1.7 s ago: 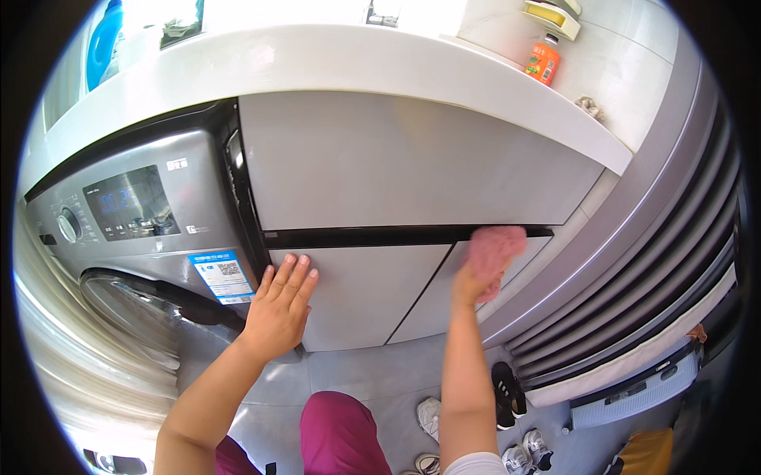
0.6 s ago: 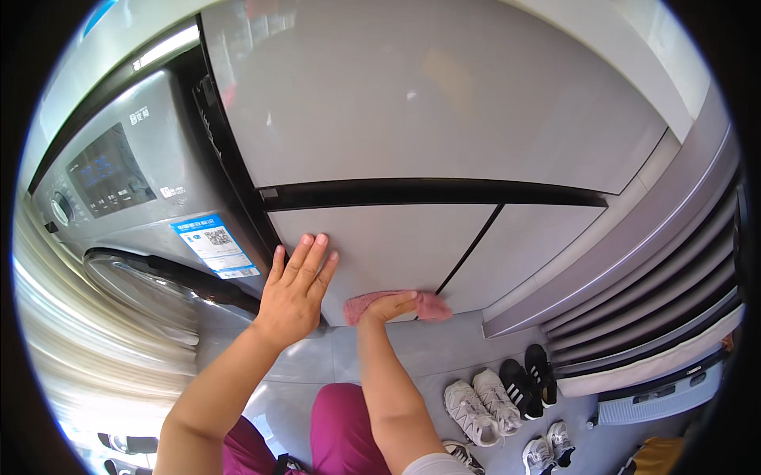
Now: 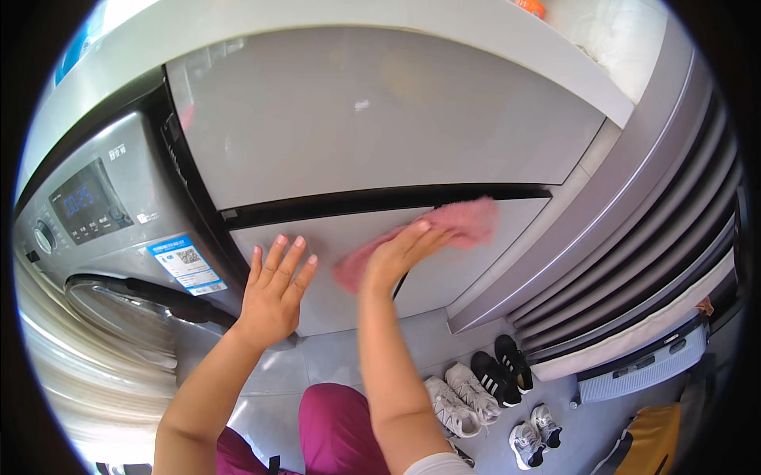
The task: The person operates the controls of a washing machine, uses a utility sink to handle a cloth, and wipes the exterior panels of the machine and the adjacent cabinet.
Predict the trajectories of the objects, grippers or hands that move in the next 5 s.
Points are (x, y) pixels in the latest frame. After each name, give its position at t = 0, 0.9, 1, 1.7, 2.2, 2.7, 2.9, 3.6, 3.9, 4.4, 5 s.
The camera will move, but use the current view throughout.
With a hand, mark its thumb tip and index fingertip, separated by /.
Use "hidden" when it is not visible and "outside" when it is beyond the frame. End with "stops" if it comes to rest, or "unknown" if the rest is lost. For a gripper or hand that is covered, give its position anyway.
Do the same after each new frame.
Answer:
pink cleaning cloth: (422, 236) (446, 215) (477, 248) (429, 303) (351, 320) (371, 322) (301, 335) (235, 383) (209, 365) (199, 360) (192, 352)
left hand: (287, 287)/(313, 259) (304, 285)/(339, 260) (304, 285)/(341, 261) (303, 282)/(336, 259) (308, 286)/(341, 263) (219, 348)/(229, 330) (194, 363)/(194, 347) (228, 381)/(235, 374) (199, 368)/(207, 355) (199, 355)/(192, 351) (202, 347)/(196, 345)
right hand: (424, 226)/(443, 226) (422, 228)/(442, 218) (460, 245)/(472, 245) (450, 286)/(447, 286) (382, 304)/(362, 293) (388, 307)/(377, 306) (322, 308)/(313, 310) (234, 400)/(229, 388) (227, 346)/(215, 335) (231, 330)/(214, 315) (229, 362)/(216, 356)

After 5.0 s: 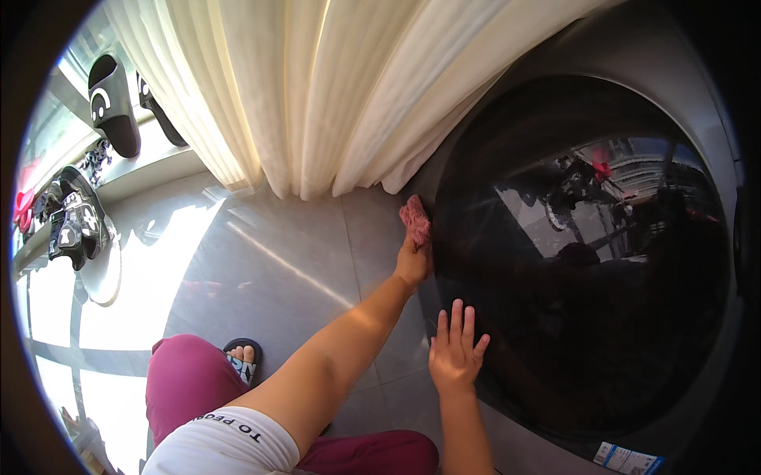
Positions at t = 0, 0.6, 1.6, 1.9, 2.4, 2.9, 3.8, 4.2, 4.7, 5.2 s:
pink cleaning cloth: (415, 222) (412, 225) (517, 424) (552, 396) (482, 363) (571, 346) (516, 370) (654, 100) (650, 269) (431, 309)
left hand: (428, 243)/(427, 228) (421, 243)/(423, 235) (507, 430)/(518, 414) (534, 420)/(552, 416) (457, 371)/(479, 381) (555, 373)/(582, 372) (488, 373)/(503, 386) (669, 145)/(650, 85) (626, 305)/(664, 267) (442, 293)/(454, 298)
right hand: (443, 334)/(449, 314) (451, 359)/(448, 348) (539, 470)/(556, 472) (544, 463)/(562, 465) (535, 441)/(554, 443) (546, 422)/(573, 426) (466, 426)/(488, 427) (488, 433)/(509, 436) (491, 420)/(515, 422) (482, 426)/(508, 424)

